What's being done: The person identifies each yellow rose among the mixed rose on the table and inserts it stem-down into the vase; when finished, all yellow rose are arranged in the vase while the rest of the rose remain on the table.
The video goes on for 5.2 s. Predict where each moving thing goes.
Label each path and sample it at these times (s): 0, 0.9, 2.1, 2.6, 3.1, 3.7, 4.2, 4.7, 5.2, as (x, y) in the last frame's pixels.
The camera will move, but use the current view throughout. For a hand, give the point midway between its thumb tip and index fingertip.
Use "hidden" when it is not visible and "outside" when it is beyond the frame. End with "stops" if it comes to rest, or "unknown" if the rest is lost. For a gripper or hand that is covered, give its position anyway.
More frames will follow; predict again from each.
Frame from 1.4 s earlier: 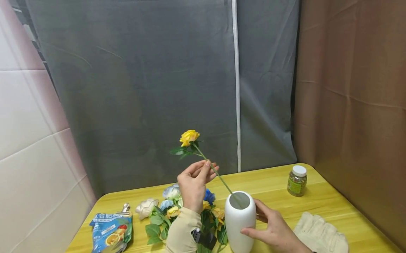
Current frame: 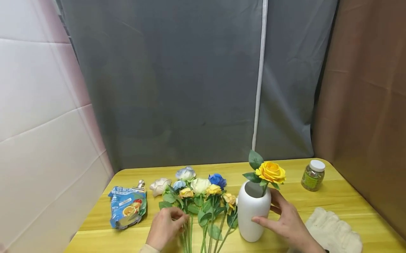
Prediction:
yellow rose: (187, 193) (184, 178) (161, 138) (187, 133) (238, 135) (265, 157) stops
left hand: (181, 214) (181, 213) (188, 159) (209, 162) (239, 174) (242, 180) (225, 183) (203, 200) (206, 210)

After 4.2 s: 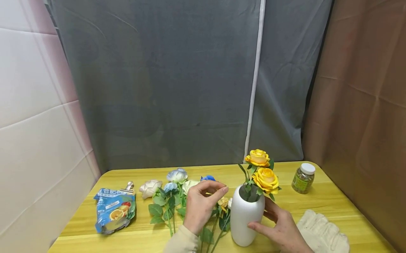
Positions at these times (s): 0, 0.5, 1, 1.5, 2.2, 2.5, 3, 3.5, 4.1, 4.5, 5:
yellow rose: (206, 194) (206, 194) (206, 194) (204, 191) (199, 174) (192, 166) (185, 159) (153, 153) (138, 153) (178, 149) (223, 154)
left hand: (218, 186) (195, 203) (198, 213) (197, 212) (194, 196) (191, 189) (188, 182) (171, 171) (166, 164) (196, 165) (226, 175)

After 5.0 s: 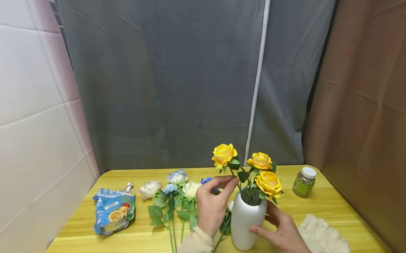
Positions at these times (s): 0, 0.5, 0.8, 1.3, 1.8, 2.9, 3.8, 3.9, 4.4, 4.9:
yellow rose: (225, 156) (233, 164) stops
yellow rose: (222, 206) (222, 206) (222, 206) (222, 206) (222, 206) (220, 205) (212, 179) (211, 176) (209, 167) (209, 164)
left hand: (228, 177) (234, 186) (233, 186) (233, 186) (224, 189) (208, 221) (205, 198) (205, 195) (203, 188) (205, 186)

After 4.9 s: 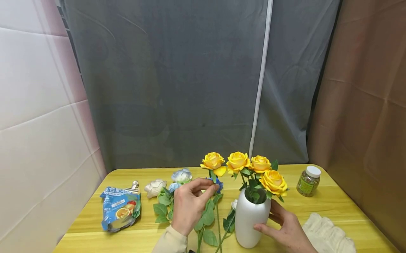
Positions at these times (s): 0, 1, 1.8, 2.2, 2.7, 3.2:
yellow rose: (213, 163) (129, 157) (163, 155) (194, 155) (229, 162) (241, 175)
left hand: (209, 185) (157, 165) (183, 166) (205, 170) (230, 178) (235, 191)

